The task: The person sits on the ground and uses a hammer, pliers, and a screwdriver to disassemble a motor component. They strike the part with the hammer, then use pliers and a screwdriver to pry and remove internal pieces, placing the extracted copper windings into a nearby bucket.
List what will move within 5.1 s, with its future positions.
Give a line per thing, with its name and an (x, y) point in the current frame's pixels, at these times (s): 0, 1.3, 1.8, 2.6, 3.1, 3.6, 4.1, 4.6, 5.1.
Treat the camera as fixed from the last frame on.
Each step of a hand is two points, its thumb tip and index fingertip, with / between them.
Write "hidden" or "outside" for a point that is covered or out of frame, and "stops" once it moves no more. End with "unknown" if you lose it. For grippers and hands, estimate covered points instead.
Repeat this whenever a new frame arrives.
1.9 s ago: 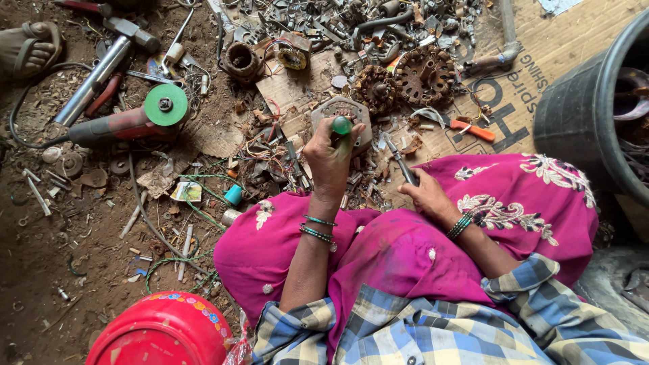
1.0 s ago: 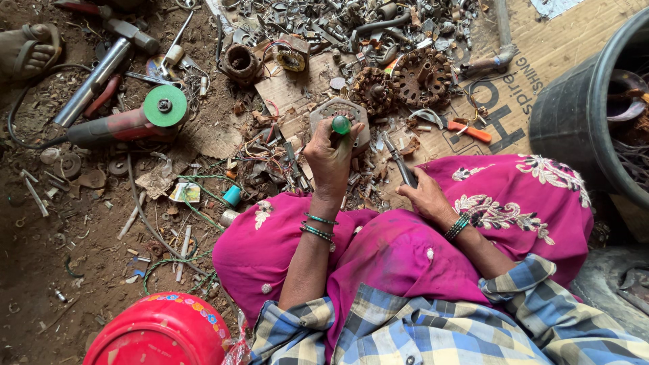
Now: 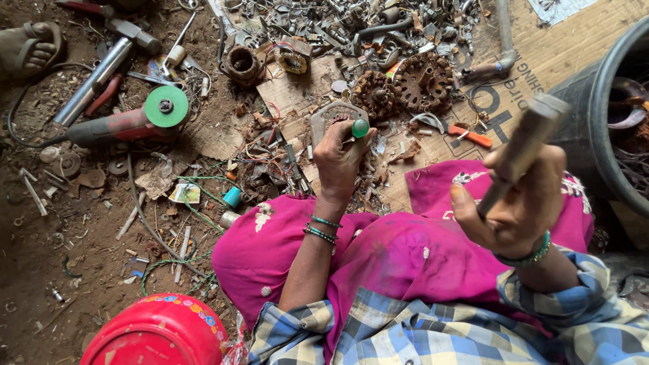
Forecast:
green-handled screwdriver: (359, 129) hidden (339, 124) (354, 131) (354, 130) (359, 137) (329, 140) (334, 126) (338, 129)
dark steel pliers: (519, 152) (388, 141) (424, 128) (444, 142) (439, 128) (589, 124) (430, 122) (415, 127) (416, 130)
left hand: (373, 131)/(359, 126) (371, 132)/(360, 128) (360, 126)/(342, 128) (369, 133)/(354, 131) (368, 137)/(354, 132) (368, 137)/(356, 133) (352, 132)/(340, 130) stops
right hand: (464, 187)/(498, 162) (413, 186)/(408, 132) (433, 181)/(447, 124) (441, 188)/(464, 146) (443, 179)/(466, 131) (461, 187)/(492, 151) (438, 175)/(457, 121) (423, 181)/(434, 122) (425, 183)/(438, 128)

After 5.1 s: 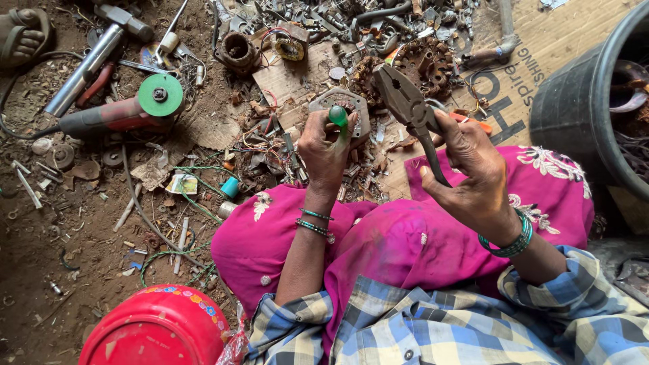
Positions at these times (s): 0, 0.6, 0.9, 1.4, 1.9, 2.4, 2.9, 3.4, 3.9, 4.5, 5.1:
green-handled screwdriver: (338, 117) (348, 139) (352, 123) (350, 121) (347, 119) (302, 116) (329, 106) (341, 113) (345, 113) (349, 114) (311, 107)
dark steel pliers: (418, 115) (374, 132) (569, 185) (388, 131) (392, 124) (369, 147) (384, 123) (388, 122) (378, 128) (419, 101) (370, 145)
left hand: (356, 116)/(340, 116) (361, 122)/(347, 118) (362, 120)/(348, 119) (358, 124)/(346, 122) (358, 119)/(345, 116) (327, 110)/(315, 111) (346, 109)/(330, 112) (354, 115)/(341, 111) (357, 127)/(345, 114) (355, 121)/(344, 113) (329, 108)/(313, 106)
right hand: (427, 169)/(440, 112) (411, 176)/(403, 128) (451, 183)/(466, 156) (411, 171)/(404, 133) (396, 172)/(397, 132) (387, 175)/(378, 147) (389, 163)/(389, 129) (391, 168)/(396, 130) (403, 169)/(400, 116) (413, 156)/(440, 107) (384, 182)/(379, 158)

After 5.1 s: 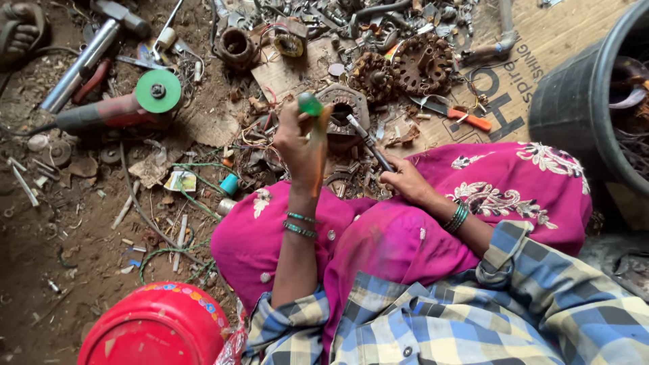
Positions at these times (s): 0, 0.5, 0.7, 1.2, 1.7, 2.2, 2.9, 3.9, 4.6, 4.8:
green-handled screwdriver: (309, 104) (333, 107) (345, 111) (347, 110) (304, 107) (323, 107) (339, 117) (344, 114) (310, 101) (322, 102)
dark steel pliers: (369, 141) (368, 140) (427, 109) (460, 106) (400, 103) (370, 137) (410, 109) (407, 108) (364, 146) (364, 144)
left hand: (327, 105)/(312, 104) (348, 112)/(335, 106) (351, 116)/(340, 108) (350, 118)/(339, 108) (324, 109)/(313, 105) (338, 112)/(321, 103) (346, 121)/(335, 111) (345, 126)/(338, 113) (325, 106)/(310, 96) (335, 109)/(322, 98)
right hand: (384, 178)/(378, 154) (378, 175)/(377, 139) (408, 164)/(419, 119) (438, 170)/(474, 120) (394, 164)/(397, 116) (374, 177)/(375, 147) (407, 174)/(412, 129) (402, 166)/(413, 128) (373, 184)/(371, 169) (374, 183)/(373, 171)

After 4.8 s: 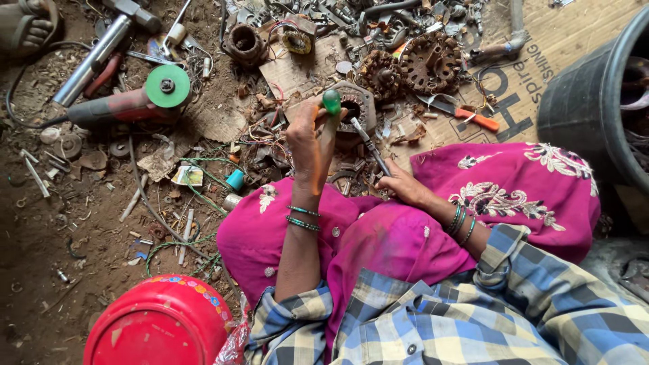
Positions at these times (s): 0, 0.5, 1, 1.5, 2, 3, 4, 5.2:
green-handled screwdriver: (332, 101) (338, 107) (349, 113) (351, 120) (345, 113) (340, 109) (358, 120) (323, 105)
dark steel pliers: (370, 145) (369, 147) (443, 111) (449, 112) (405, 115) (373, 145) (408, 132) (372, 146)
left hand: (343, 109)/(331, 98) (349, 114)/(339, 100) (352, 122)/(344, 104) (351, 129)/(345, 110) (351, 120)/(343, 106) (350, 118)/(340, 101) (352, 129)/(348, 112) (340, 111)/(331, 96)
right hand: (379, 185)/(378, 173) (378, 186)/(378, 175) (424, 171)/(435, 143) (431, 167)/(456, 129) (397, 176)/(405, 155) (380, 184)/(380, 176) (404, 174)/(422, 145) (379, 186)/(380, 178)

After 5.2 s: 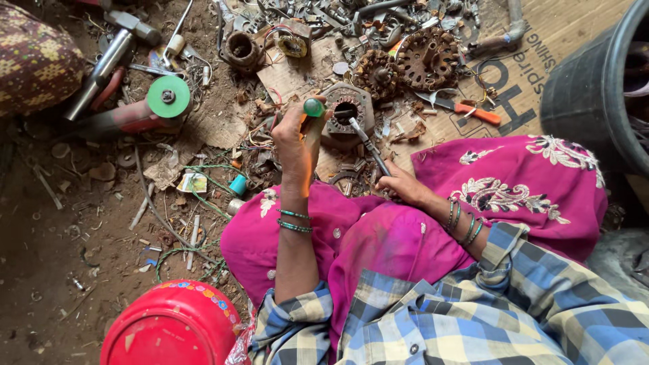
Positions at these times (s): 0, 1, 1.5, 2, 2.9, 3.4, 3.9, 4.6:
green-handled screwdriver: (313, 107) (331, 117) (344, 122) (339, 127) (304, 104) (324, 113) (344, 119) (343, 115)
dark steel pliers: (369, 144) (368, 145) (572, 186) (367, 127) (366, 139) (372, 139) (376, 117) (564, 192)
left hand: (331, 112)/(321, 98) (341, 123)/(338, 106) (342, 132)/(340, 112) (344, 130)/(342, 109) (325, 109)/(316, 93) (338, 112)/(332, 98) (345, 122)/(344, 100) (340, 119)/(339, 102)
right hand: (379, 184)/(379, 176) (379, 184)/(380, 175) (447, 154)/(450, 142) (397, 172)/(412, 161) (376, 180)/(370, 162) (375, 177)/(382, 165) (397, 169)/(417, 131) (412, 158)/(429, 125)

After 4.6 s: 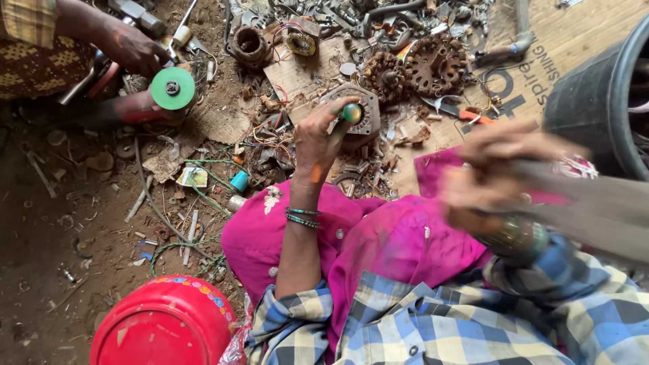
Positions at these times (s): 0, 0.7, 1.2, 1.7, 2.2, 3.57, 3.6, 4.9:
green-handled screwdriver: (352, 114) (281, 107) (318, 99) (324, 103) (326, 104) hidden hidden (307, 95)
dark steel pliers: (573, 198) (372, 147) (371, 142) (371, 143) (371, 143) (369, 127) (373, 130) (370, 138)
left hand: (349, 118)/(349, 100) (311, 97)/(304, 89) (337, 102)/(330, 88) (342, 106)/(336, 91) (344, 106)/(337, 92) (345, 123)/(344, 104) (345, 122)/(343, 103) (328, 99)/(318, 83)
right hand: (422, 159)/(441, 126) (381, 183)/(382, 164) (378, 181)/(381, 169) (377, 182)/(382, 170) (379, 183)/(383, 173) (401, 161)/(418, 135) (403, 163)/(421, 134) (378, 183)/(374, 166)

